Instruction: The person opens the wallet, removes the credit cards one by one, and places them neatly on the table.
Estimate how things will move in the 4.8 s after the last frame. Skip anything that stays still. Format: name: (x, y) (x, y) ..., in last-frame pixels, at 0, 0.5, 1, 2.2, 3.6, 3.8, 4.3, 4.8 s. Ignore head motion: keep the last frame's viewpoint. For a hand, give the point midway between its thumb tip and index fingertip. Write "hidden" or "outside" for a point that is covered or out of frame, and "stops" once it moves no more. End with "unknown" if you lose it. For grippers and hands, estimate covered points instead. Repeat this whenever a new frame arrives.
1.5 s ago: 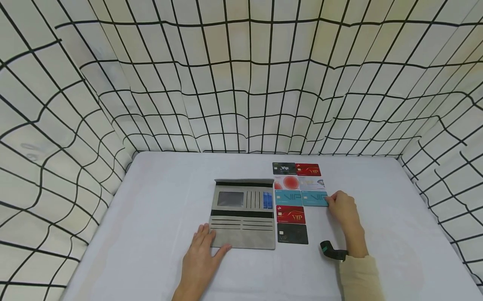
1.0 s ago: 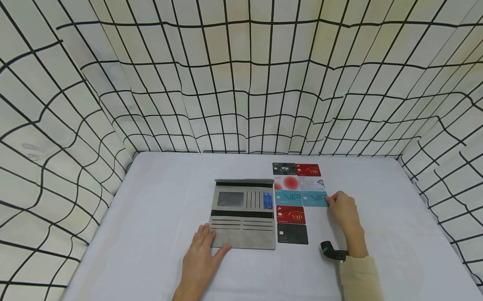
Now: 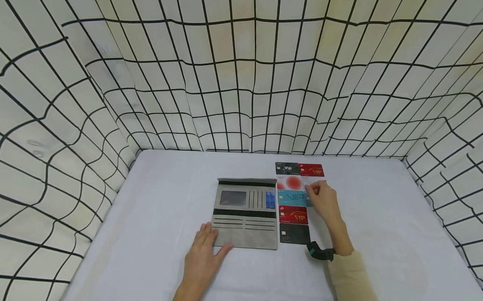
right hand: (299, 188) (279, 190) (261, 196) (258, 196) (262, 192) (261, 192) (263, 193) (268, 193)

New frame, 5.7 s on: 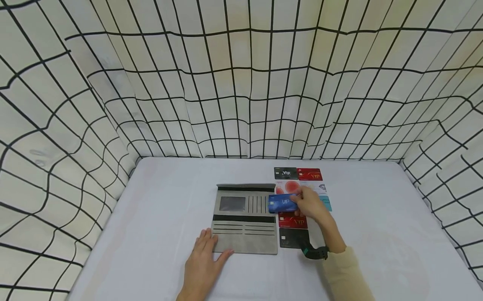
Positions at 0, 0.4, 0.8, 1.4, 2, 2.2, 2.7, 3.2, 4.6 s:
blue VIP card: (283, 202) (297, 203) (308, 205) (323, 214) (324, 221) stops
right hand: (282, 196) (296, 197) (307, 200) (323, 209) (324, 216) (323, 217) (323, 217) (322, 218) (293, 195)

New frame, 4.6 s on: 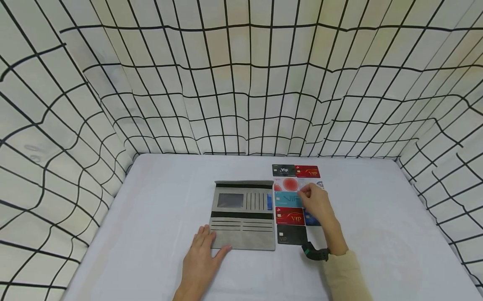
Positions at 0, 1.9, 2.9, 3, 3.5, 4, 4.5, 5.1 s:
right hand: (291, 192) (260, 195) (265, 194) (265, 194) (264, 196) (270, 194) (273, 195) (274, 196)

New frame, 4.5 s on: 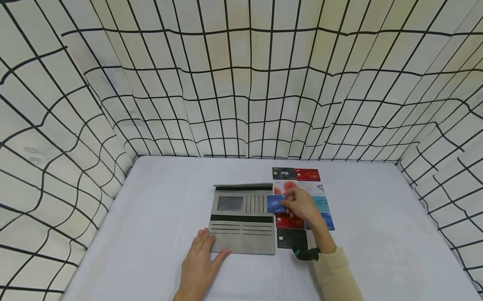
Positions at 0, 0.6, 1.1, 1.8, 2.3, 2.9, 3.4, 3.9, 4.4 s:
blue VIP card: (278, 204) (278, 204) (282, 204) (294, 201) (309, 207) (323, 223) (326, 239) stops
right hand: (273, 198) (274, 199) (281, 199) (293, 197) (309, 205) (324, 220) (327, 235) stops

